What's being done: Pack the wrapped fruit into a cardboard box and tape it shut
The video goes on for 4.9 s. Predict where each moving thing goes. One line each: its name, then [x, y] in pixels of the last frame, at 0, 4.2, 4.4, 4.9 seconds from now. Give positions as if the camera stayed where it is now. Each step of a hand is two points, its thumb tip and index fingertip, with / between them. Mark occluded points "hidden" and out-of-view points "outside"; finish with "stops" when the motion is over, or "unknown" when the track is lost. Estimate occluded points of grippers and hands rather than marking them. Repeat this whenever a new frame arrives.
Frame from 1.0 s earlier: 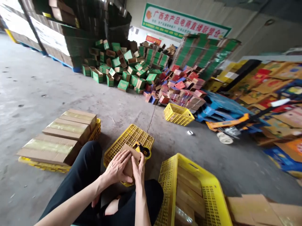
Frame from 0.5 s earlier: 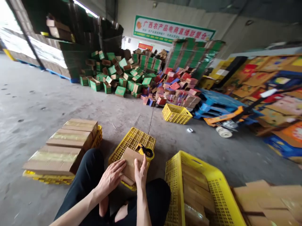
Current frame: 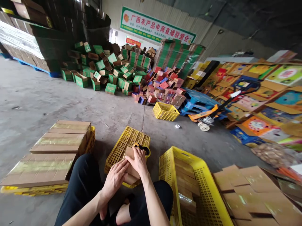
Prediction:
right hand: [128, 155]/[132, 147] [135, 171]/[140, 168] [134, 173]/[140, 168] [125, 172]/[126, 166]

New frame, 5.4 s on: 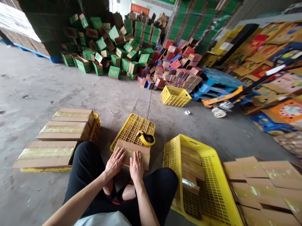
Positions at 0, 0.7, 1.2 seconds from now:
left hand: [120, 163]/[126, 152] [126, 163]/[128, 150] [129, 166]/[133, 152]

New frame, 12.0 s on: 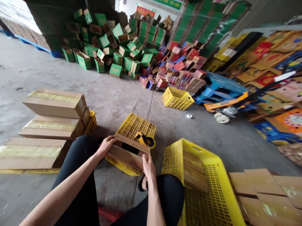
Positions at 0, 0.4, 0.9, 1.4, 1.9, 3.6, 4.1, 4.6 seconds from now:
left hand: [115, 139]/[117, 137] [116, 141]/[118, 140] [115, 146]/[118, 135] [115, 152]/[117, 134] [117, 151]/[118, 135] unknown

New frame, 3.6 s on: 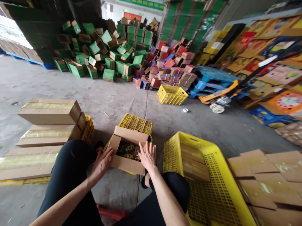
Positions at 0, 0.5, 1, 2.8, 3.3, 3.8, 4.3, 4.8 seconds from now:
right hand: [142, 153]/[141, 142] [138, 153]/[142, 142] [138, 152]/[142, 142] [143, 143]/[142, 139] [135, 148]/[136, 142] [132, 151]/[127, 151] [135, 143]/[134, 147] [134, 151]/[131, 145]

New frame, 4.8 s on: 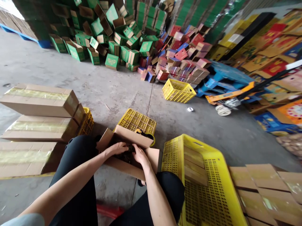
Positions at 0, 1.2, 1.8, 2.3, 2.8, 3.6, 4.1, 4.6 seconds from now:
wrapped yellow-green fruit: [130, 150] [131, 153] [132, 145] [131, 154] [131, 156] [132, 160] stops
left hand: [128, 147]/[126, 150] [125, 151]/[130, 146] [131, 149]/[126, 146] [124, 151]/[126, 152] unknown
right hand: [135, 153]/[132, 146] [137, 151]/[135, 153] [133, 155]/[132, 153] [135, 158]/[133, 152] unknown

